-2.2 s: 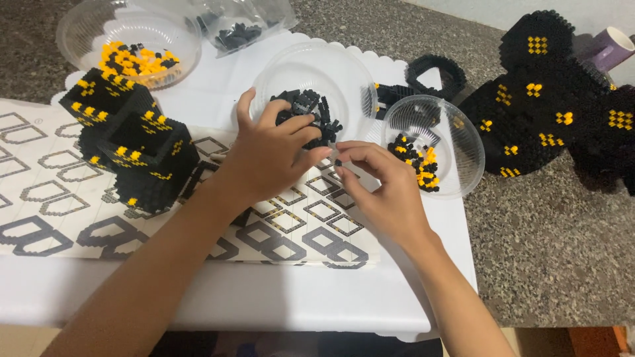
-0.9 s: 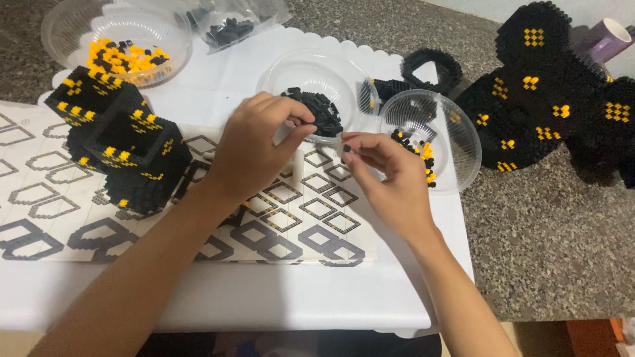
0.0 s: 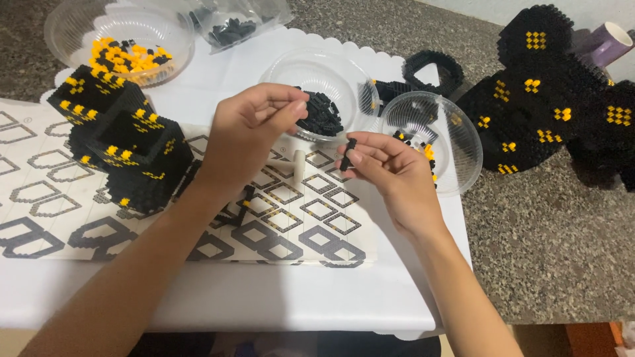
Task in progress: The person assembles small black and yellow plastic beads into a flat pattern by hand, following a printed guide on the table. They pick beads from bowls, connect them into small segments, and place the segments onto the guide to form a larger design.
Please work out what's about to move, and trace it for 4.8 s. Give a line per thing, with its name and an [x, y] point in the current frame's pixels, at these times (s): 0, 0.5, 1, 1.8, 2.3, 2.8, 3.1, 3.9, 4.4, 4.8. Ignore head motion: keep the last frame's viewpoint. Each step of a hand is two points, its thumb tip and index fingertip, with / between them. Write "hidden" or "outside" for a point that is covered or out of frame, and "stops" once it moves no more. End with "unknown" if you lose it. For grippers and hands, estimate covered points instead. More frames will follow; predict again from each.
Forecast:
black bead strip: [348, 155] [341, 155] [334, 163] [328, 169] stops
left hand: [302, 105]/[307, 103] [311, 111]/[316, 109] [322, 127]/[323, 126] [325, 141]/[327, 139] [327, 149]/[329, 143] [328, 150]/[330, 145] [326, 152]/[329, 146] [328, 149]/[330, 144] [330, 149]/[336, 149] [329, 148]/[334, 149]
right hand: [352, 158]/[349, 140] [344, 166]/[344, 141] [338, 174]/[336, 151] [332, 178]/[332, 149] [330, 178]/[330, 149] [330, 179]/[330, 150] [327, 180]/[327, 150] [328, 182]/[329, 150] [332, 182]/[340, 139] [330, 183]/[337, 141]

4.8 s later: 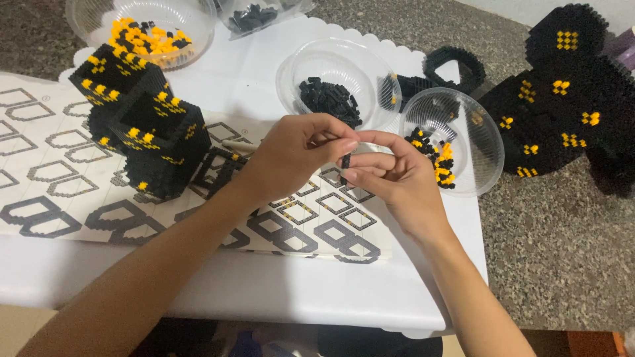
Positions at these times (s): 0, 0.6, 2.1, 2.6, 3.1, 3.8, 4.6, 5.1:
small white plastic hammer: hidden hidden hidden hidden hidden [316, 154] [334, 169] [336, 176]
black bead strip: [345, 167] [344, 169] [345, 169] [343, 172] [340, 177] [330, 193] stops
left hand: [351, 144]/[354, 145] [351, 145]/[355, 146] [350, 141]/[353, 145] [349, 143]/[352, 142] [342, 151]/[345, 154] [306, 160]/[305, 150] [320, 162]/[322, 168] [323, 168]/[327, 171]
right hand: [348, 180]/[356, 137] [347, 181]/[356, 139] [349, 179]/[357, 138] [345, 180]/[353, 138] [348, 186]/[351, 143] [338, 214]/[345, 139] [331, 211]/[340, 138] [332, 212]/[338, 144]

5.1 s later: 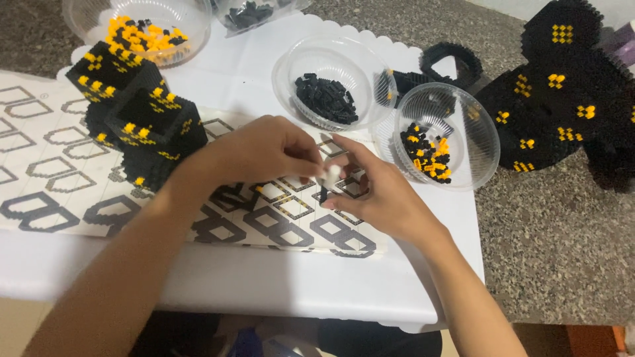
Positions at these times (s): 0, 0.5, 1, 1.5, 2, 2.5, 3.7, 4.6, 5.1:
small white plastic hammer: [330, 176] [333, 183] [334, 168] [331, 174] [341, 180] [334, 178] [317, 157] stops
black bead strip: [323, 193] [324, 194] [324, 189] [326, 193] [326, 194] [327, 197] [321, 194] [329, 138] [328, 145]
left hand: [317, 167]/[322, 171] [319, 177]/[329, 178] [319, 166]/[325, 165] [315, 171]/[320, 168] [326, 173]/[335, 172] [318, 175]/[325, 177] [315, 197]/[316, 188] [320, 138]/[325, 134] [317, 139]/[320, 143]
right hand: [327, 211]/[333, 143] [329, 209]/[332, 141] [334, 207]/[335, 141] [332, 208]/[334, 143] [332, 215]/[334, 143] [329, 217]/[334, 147] [373, 153]/[382, 128] [376, 143]/[381, 127] [363, 154]/[363, 140]

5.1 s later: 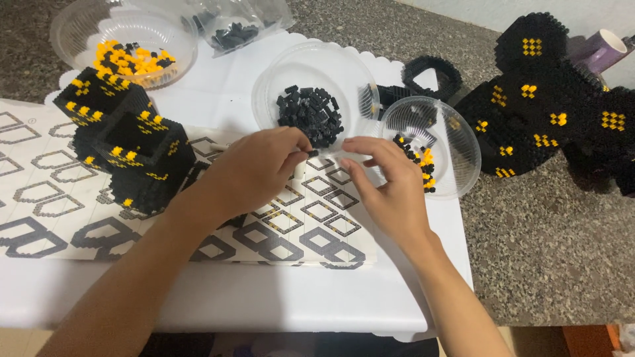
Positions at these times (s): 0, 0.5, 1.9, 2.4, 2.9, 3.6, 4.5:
black bead strip: [313, 154] [314, 160] hidden [305, 163] [313, 162] [320, 166] [330, 181]
small black bead: hidden hidden hidden hidden [379, 140] [360, 154] [343, 161]
left hand: [301, 149]/[305, 152] [303, 158]/[305, 156] [304, 141]/[309, 137] [311, 150]/[331, 135] [313, 151]/[328, 139] [322, 162]/[331, 144] [324, 167]/[330, 157]
right hand: [346, 161]/[344, 148] [341, 165]/[336, 156] [413, 166]/[409, 147] [415, 144]/[416, 138] [381, 147]/[385, 136] [367, 160]/[367, 145] [353, 166]/[348, 155]

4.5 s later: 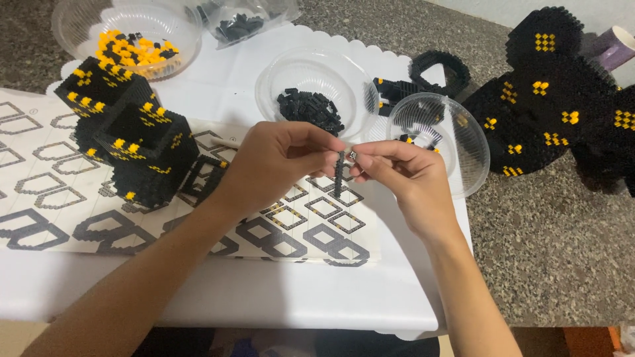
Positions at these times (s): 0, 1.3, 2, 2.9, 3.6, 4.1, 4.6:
black bead strip: [338, 176] [340, 177] [338, 176] [340, 175] [324, 194] [319, 189] [323, 188]
left hand: [333, 161]/[339, 151] [336, 160]/[343, 150] [334, 160]/[340, 149] [341, 160]/[345, 148] [304, 168]/[306, 156] [308, 168]/[309, 156] [317, 157]/[320, 148]
right hand: [362, 160]/[357, 149] [361, 163]/[359, 142] [360, 165]/[359, 143] [358, 164]/[361, 139] [339, 189]/[332, 179] [317, 213]/[324, 158] [327, 209]/[321, 171]

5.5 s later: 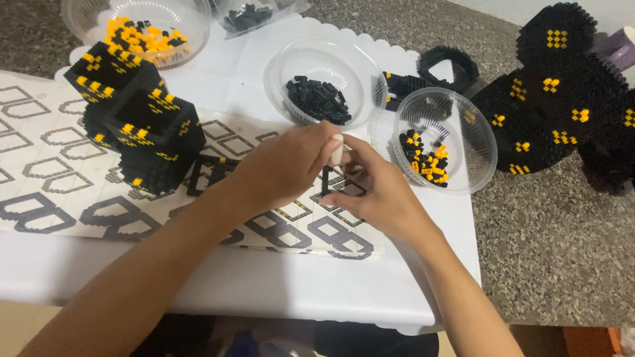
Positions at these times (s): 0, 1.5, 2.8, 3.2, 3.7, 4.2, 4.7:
small white plastic hammer: [335, 150] [336, 149] [335, 182] [327, 172] [341, 165] [344, 150] [336, 167]
black bead strip: [324, 181] [325, 181] [321, 198] [329, 194] stops
left hand: [334, 139]/[333, 148] [329, 153]/[326, 156] [327, 185]/[328, 192] [319, 173]/[315, 184] [335, 165]/[337, 167] [337, 154]/[342, 147] [330, 167]/[334, 163]
right hand: [326, 206]/[339, 138] [322, 205]/[339, 143] [325, 217]/[334, 144] [327, 216]/[337, 145] [324, 215]/[337, 145] [331, 213]/[353, 137] [326, 217]/[342, 146]

